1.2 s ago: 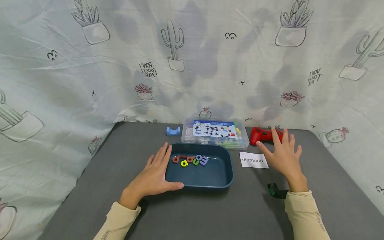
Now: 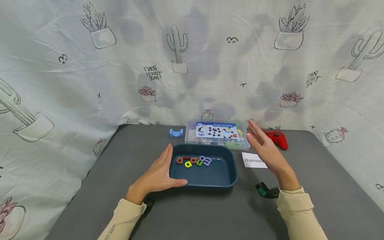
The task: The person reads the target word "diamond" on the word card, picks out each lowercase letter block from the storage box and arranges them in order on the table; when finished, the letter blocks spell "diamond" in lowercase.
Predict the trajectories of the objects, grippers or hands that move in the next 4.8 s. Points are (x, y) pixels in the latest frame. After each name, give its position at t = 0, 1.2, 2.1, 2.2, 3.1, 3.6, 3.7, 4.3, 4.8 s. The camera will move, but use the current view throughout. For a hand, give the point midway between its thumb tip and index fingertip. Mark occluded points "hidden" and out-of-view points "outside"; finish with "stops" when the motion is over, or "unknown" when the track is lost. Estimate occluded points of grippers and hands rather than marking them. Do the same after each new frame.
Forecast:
right hand: (247, 128) (189, 131) (183, 152) (183, 154) (188, 160) (189, 163) (189, 164) (188, 164) (189, 168)

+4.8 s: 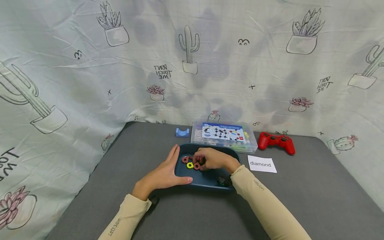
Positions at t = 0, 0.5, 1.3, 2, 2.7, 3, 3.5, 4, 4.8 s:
red-orange letter d block: (197, 166) (197, 166) (197, 164) (200, 155) (207, 151) (209, 150) (213, 149) (216, 151) (216, 153)
right hand: (195, 168) (194, 168) (193, 163) (198, 154) (205, 151) (206, 152) (211, 152) (213, 153) (215, 154)

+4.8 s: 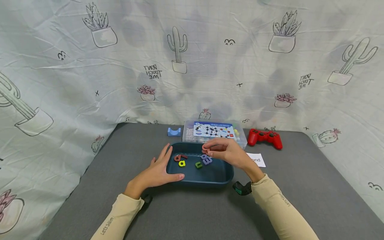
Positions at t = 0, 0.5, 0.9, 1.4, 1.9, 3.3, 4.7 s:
red-orange letter d block: (205, 149) (206, 149) (209, 149) (212, 153) (213, 150) (242, 156) (239, 169)
right hand: (204, 151) (204, 150) (206, 148) (208, 148) (210, 150) (240, 158) (237, 172)

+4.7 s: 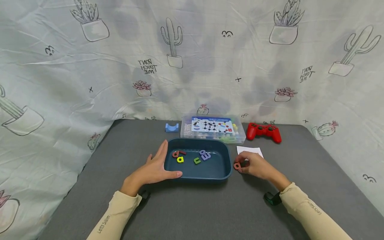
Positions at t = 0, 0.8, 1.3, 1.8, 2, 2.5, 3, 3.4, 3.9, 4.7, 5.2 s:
right hand: (236, 168) (237, 168) (237, 167) (239, 156) (238, 145) (226, 132) (205, 125) (189, 124) (180, 132) (178, 138) (178, 143)

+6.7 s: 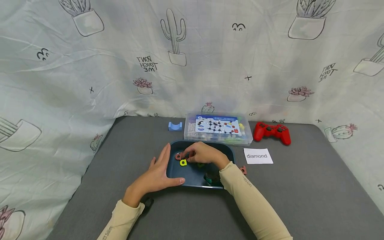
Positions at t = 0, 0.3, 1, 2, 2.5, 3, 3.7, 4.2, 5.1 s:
dark red letter i block: (185, 155) (185, 156) (185, 155) (185, 156) (185, 155) (185, 153) (196, 148) (204, 146) (223, 146)
right hand: (183, 160) (183, 160) (181, 157) (183, 161) (184, 162) (180, 157) (192, 149) (202, 147) (221, 147)

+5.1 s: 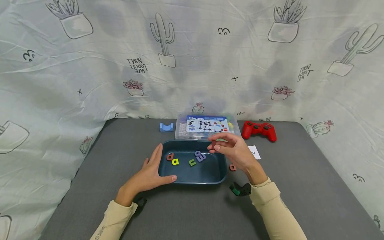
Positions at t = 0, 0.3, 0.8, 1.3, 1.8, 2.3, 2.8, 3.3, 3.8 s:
dark red letter i block: (213, 144) (216, 145) (218, 148) (220, 147) (223, 148) (229, 148) (234, 149) (238, 151) (242, 157)
right hand: (211, 144) (215, 146) (218, 149) (218, 147) (221, 146) (226, 145) (232, 147) (235, 152) (239, 158)

